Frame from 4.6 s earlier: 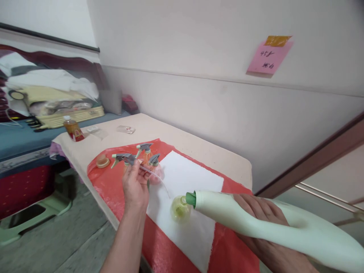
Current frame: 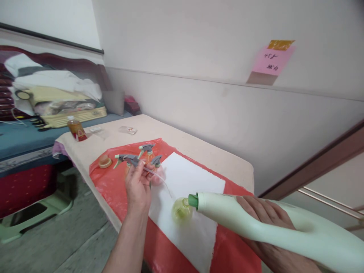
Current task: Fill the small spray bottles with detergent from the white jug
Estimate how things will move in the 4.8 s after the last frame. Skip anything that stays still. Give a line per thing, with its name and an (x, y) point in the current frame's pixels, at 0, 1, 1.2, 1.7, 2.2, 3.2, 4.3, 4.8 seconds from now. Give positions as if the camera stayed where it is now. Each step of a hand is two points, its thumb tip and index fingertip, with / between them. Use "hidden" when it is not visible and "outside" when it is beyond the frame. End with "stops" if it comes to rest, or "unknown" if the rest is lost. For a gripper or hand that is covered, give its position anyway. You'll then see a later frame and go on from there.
white detergent jug: (283, 227) (283, 227) (283, 227) (282, 227) (283, 227) hidden (283, 228) (253, 208)

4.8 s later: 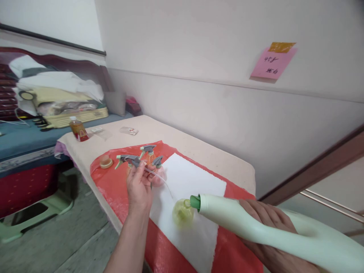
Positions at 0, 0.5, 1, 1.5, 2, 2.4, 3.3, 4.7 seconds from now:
white detergent jug: (255, 210) (235, 197) (222, 187) (218, 185) stops
translucent yellow spray bottle: (183, 212) (183, 212) (183, 212) (183, 212) (188, 212) (204, 211) (221, 210) (222, 222)
grey trigger spray head with tube: (138, 164) (137, 164) (139, 164) (144, 163) (161, 165) (174, 170) (180, 173) (190, 181)
left hand: (144, 162)/(146, 162) (144, 162)/(145, 162) (144, 161)/(146, 162) (152, 163)/(153, 163) (170, 169)/(171, 167) (185, 175)/(184, 173) (193, 181)/(191, 179) (200, 187)/(199, 189)

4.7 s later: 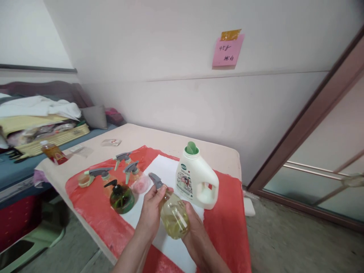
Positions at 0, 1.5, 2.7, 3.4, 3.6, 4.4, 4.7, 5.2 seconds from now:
translucent yellow spray bottle: (174, 216) (171, 214) (170, 215) (171, 216) (171, 219) (175, 222) (197, 217) (215, 191)
grey trigger spray head with tube: (156, 182) (146, 183) (146, 182) (145, 184) (148, 184) (161, 194) (199, 192) (216, 174)
left hand: (166, 186)/(168, 187) (159, 182)/(163, 190) (160, 183)/(165, 188) (160, 183)/(163, 190) (162, 185)/(165, 192) (176, 194)/(178, 195) (195, 218)/(189, 194) (180, 196)/(179, 195)
right hand: (187, 202)/(178, 202) (188, 207)/(172, 208) (170, 232)/(179, 206) (166, 231)/(176, 206) (187, 210)/(167, 215) (167, 240)/(179, 200) (188, 224)/(205, 200) unknown

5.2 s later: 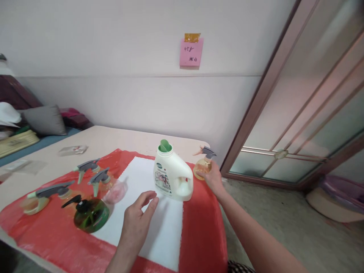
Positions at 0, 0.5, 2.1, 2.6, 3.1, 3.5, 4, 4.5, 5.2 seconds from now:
translucent yellow spray bottle: (191, 184) (200, 168) (196, 163) stops
grey trigger spray head with tube: (191, 166) (198, 155) (195, 151) stops
dark green bottle: (91, 215) (91, 215) (91, 215) (92, 218) (93, 221) (146, 218) (141, 219) (140, 228) (144, 208)
black pump head with tube: (75, 201) (75, 201) (75, 201) (67, 206) (59, 210) (110, 198) (110, 196) (108, 195) (87, 198)

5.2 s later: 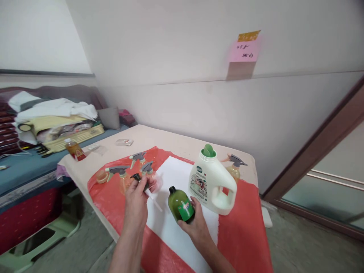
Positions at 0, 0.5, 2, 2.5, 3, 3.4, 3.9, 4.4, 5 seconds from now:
white detergent jug: (211, 181) (211, 181) (217, 182) (240, 199) (280, 227) (279, 224) (279, 220) stops
dark green bottle: (181, 206) (184, 213) (175, 214) stops
black pump head with tube: (140, 181) (141, 181) (132, 181) (129, 184) (129, 182) stops
left hand: (146, 175)/(146, 178) (148, 175)/(147, 178) (139, 174)/(140, 176) (139, 175)/(139, 180) (143, 178)/(140, 177) stops
right hand: (182, 221)/(191, 199) (182, 229)/(190, 204) (204, 183)/(208, 179) unknown

